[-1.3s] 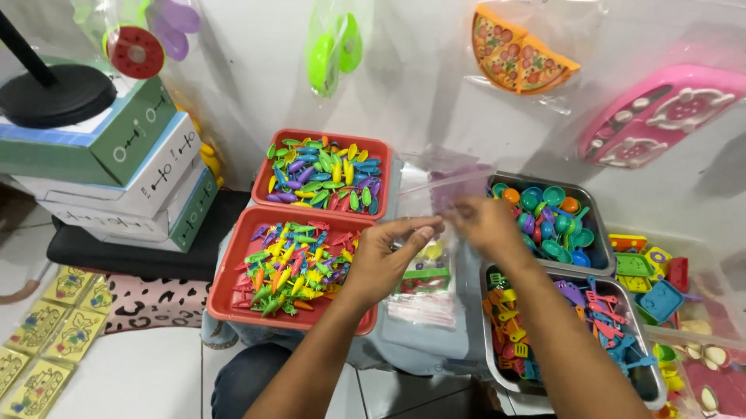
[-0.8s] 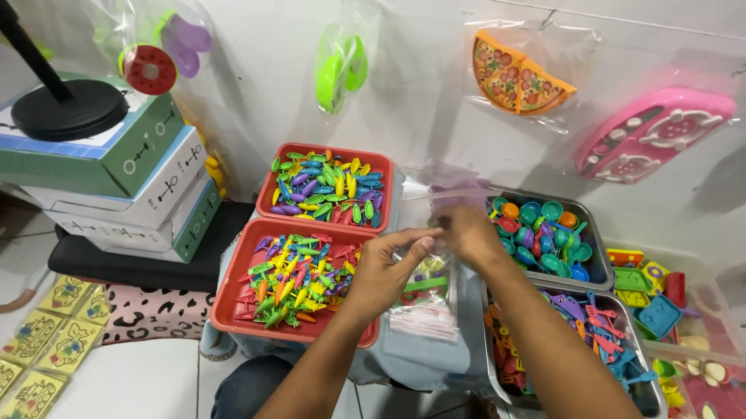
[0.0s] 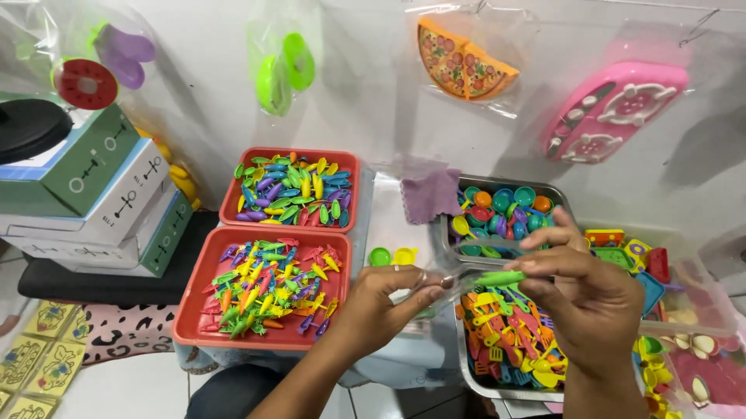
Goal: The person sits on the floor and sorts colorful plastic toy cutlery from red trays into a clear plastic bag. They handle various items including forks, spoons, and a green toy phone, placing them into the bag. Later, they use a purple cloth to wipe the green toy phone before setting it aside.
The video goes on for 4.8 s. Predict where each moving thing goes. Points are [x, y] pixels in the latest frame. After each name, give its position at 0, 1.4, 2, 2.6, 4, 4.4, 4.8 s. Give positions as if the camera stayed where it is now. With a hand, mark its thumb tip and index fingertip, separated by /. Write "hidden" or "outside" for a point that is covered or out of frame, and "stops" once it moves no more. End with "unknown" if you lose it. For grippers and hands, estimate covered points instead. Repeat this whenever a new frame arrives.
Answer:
clear zip bag: [449, 293] [424, 277] [434, 272] [434, 264] [443, 272] [441, 256] [437, 257]
pair of green toy vegetables: [499, 278] [449, 263] [437, 270] [442, 275] [453, 280] [447, 285] [444, 292]
left hand: [439, 296]/[446, 284] [435, 317]/[435, 260] [432, 301]/[432, 288] [432, 304]/[434, 294] [432, 328]/[436, 279] [430, 323]/[437, 281] [431, 321]/[434, 272]
right hand: [517, 288]/[531, 274] [467, 264]/[469, 253] [451, 267]/[446, 253] [446, 269]/[442, 253] [461, 261]/[452, 256] [454, 284]/[449, 261] [461, 268]/[453, 261]

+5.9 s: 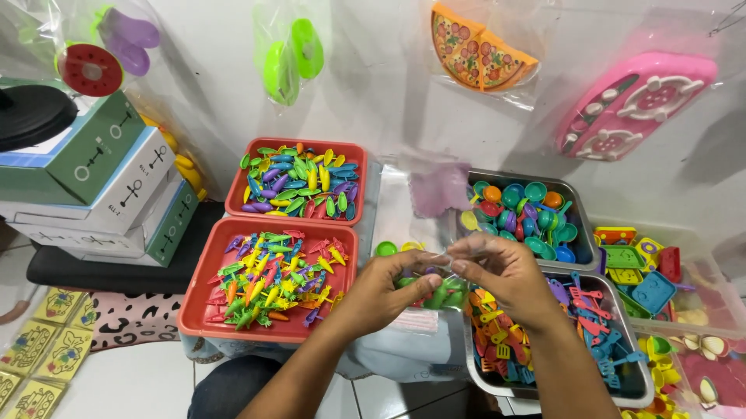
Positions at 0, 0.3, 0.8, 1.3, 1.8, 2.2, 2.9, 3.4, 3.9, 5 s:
clear zip bag: [437, 262] [431, 257] [426, 287] [400, 282] [407, 261] [452, 273] [464, 294] [465, 297] [451, 305] [466, 270]
green toy stove: [431, 291] [426, 287] [429, 307] [396, 299] [397, 298] hidden hidden hidden hidden [441, 305]
pair of green toy vegetables: [446, 293] [441, 293] [435, 313] hidden hidden hidden hidden hidden hidden hidden
green toy pan: [386, 249] [386, 249] [396, 241] [407, 233] [417, 225] [509, 260] [507, 264] [498, 265] [468, 294] [442, 297]
left hand: [438, 283]/[445, 263] [434, 288]/[440, 265] [419, 262]/[423, 249] [421, 253]/[427, 234] [414, 250]/[422, 241] [450, 284]/[452, 271] [458, 291]/[459, 280] [459, 293]/[458, 280] [466, 307]/[468, 284] [450, 328]/[452, 300]
right hand: [453, 268]/[449, 250] [471, 248]/[460, 237] [444, 275]/[425, 266] [402, 273]/[392, 249] [429, 234]/[429, 219] [553, 270]/[588, 257] [538, 277]/[568, 263] [523, 278]/[551, 262] [472, 289]/[471, 269] [507, 261]/[516, 249]

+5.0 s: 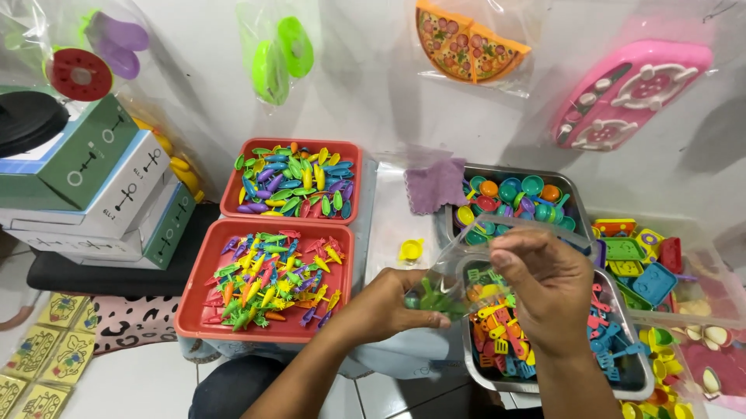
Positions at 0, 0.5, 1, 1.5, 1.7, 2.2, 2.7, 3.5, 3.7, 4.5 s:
clear zip bag: [457, 270] [397, 238] [380, 228] [425, 252] [458, 242] [471, 250] [474, 252] [468, 282] [464, 280] [470, 234]
green toy stove: [434, 305] [397, 268] [391, 264] [410, 283] [416, 288] [419, 288] [419, 289] [417, 296] [420, 302] [413, 292]
green toy pan: [431, 298] [378, 245] [365, 234] [413, 270] [419, 275] [424, 279] [425, 282] [424, 292] [426, 295] [420, 276]
yellow toy pot: [410, 249] [410, 249] [486, 238] [602, 221] [595, 218] [599, 204] [610, 207] [574, 245] [548, 251] [449, 248]
left hand: [442, 328]/[445, 300] [397, 259]/[393, 220] [390, 249]/[382, 217] [427, 284]/[415, 267] [431, 287]/[416, 274] [436, 295]/[420, 278] [435, 301]/[423, 284] [435, 312]/[433, 293] [438, 313]/[438, 287] [432, 290]/[426, 272]
right hand: [497, 260]/[505, 248] [447, 261]/[443, 235] [430, 242]/[420, 230] [628, 215]/[633, 208] [606, 233]/[618, 215] [590, 223]/[600, 216] [596, 224]/[609, 220] [562, 264]/[573, 260] [547, 272]/[545, 258] [454, 262]/[467, 202]

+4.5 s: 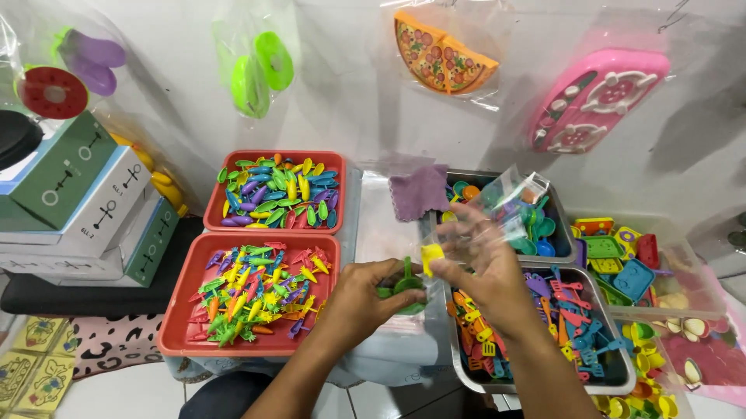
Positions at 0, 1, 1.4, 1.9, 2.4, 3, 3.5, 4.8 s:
clear zip bag: [455, 242] [443, 259] [449, 255] [451, 256] [433, 250] [420, 257] [420, 259] [400, 256]
green toy stove: [402, 301] [414, 313] [417, 312] [417, 313] [419, 303] [419, 305] [417, 302] [394, 280]
green toy pan: [408, 285] [422, 292] [423, 290] [422, 287] [419, 281] [402, 286] [406, 276] [390, 272]
yellow toy pot: [432, 258] [451, 261] [449, 267] [451, 266] [445, 267] [432, 271] [438, 279] [416, 273]
left hand: [421, 299]/[414, 281] [425, 303]/[424, 280] [424, 303]/[425, 281] [425, 298]/[424, 284] [417, 281]/[417, 265] [427, 303]/[422, 271] [418, 290]/[423, 259] [383, 250]/[367, 219]
right hand: [440, 270]/[451, 211] [435, 274]/[442, 222] [448, 258]/[452, 219] [442, 271]/[443, 218] [444, 255]/[440, 244] [447, 260]/[441, 241] [453, 254]/[449, 243] [443, 254]/[440, 240]

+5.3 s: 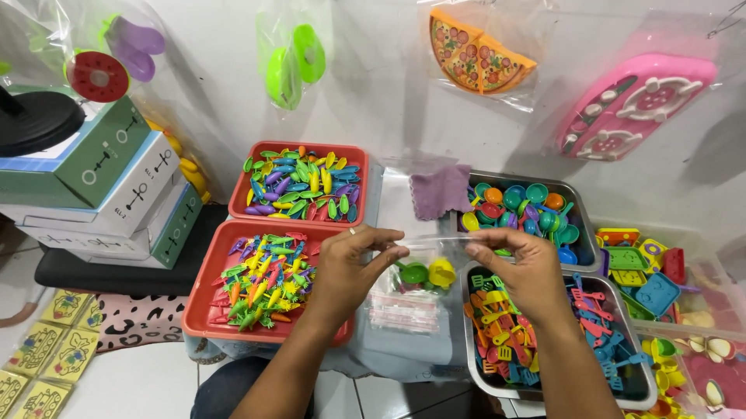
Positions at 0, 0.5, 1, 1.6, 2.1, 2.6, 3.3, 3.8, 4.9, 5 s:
clear zip bag: [424, 262] [416, 266] [428, 273] [426, 235] [420, 233] [421, 227] [419, 234] [441, 240] [427, 236] [432, 232]
green toy stove: [420, 283] [406, 286] [428, 302] [425, 282] [420, 276] [423, 265] [428, 269] [448, 277] [435, 273] [442, 268]
pair of green toy vegetables: hidden hidden hidden [442, 279] [440, 272] [439, 266] [443, 267] [472, 266] [458, 266] [462, 261]
green toy pan: [413, 274] [402, 277] [419, 287] [406, 249] [403, 253] [402, 243] [401, 252] [436, 260] [420, 254] [427, 248]
yellow toy pot: [442, 274] [426, 273] [450, 291] [441, 245] [440, 253] [436, 237] [434, 240] [465, 239] [453, 237] [459, 232]
left hand: [406, 252]/[404, 237] [411, 253]/[404, 249] [423, 297]/[417, 226] [428, 283]/[417, 259] [427, 282]/[417, 255] [427, 284]/[412, 232] [435, 286]/[410, 240] [376, 257]/[389, 205] [366, 281]/[388, 197] [418, 304]/[404, 210]
right hand: [470, 252]/[471, 236] [452, 272]/[467, 213] [467, 271]/[477, 243] [468, 295]/[478, 203] [442, 299]/[443, 238] [448, 278]/[449, 241] [434, 289]/[433, 265] [467, 286]/[459, 255] [451, 282]/[449, 262] [451, 276]/[452, 256]

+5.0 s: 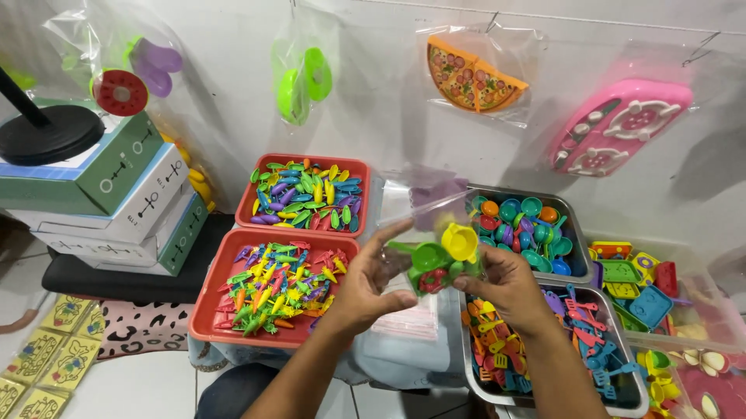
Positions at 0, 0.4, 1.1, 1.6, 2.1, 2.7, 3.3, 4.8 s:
clear zip bag: [434, 241] [421, 232] [428, 240] [446, 269] [449, 278] [438, 244] [408, 232] [175, 380]
green toy stove: [443, 276] [433, 265] [428, 274] [441, 301] [440, 306] [432, 271] [407, 259] [187, 383]
pair of green toy vegetables: [463, 269] [444, 263] [442, 274] [456, 304] [455, 310] [450, 272] [425, 259] [190, 373]
green toy pan: [429, 256] [406, 240] [412, 245] [433, 265] [437, 269] [423, 243] [394, 231] [166, 381]
yellow toy pot: [459, 241] [437, 231] [444, 242] [466, 273] [468, 281] [456, 244] [428, 227] [173, 368]
left hand: [420, 307]/[408, 220] [427, 290]/[414, 245] [427, 291]/[421, 249] [434, 317]/[439, 282] [432, 322]/[442, 286] [427, 291]/[422, 247] [403, 279]/[392, 235] [184, 386]/[175, 392]
right hand: [452, 284]/[453, 265] [449, 282]/[456, 246] [479, 262]/[466, 228] [487, 256]/[509, 230] [495, 254]/[501, 245] [449, 296]/[448, 263] [465, 264]/[471, 222] unknown

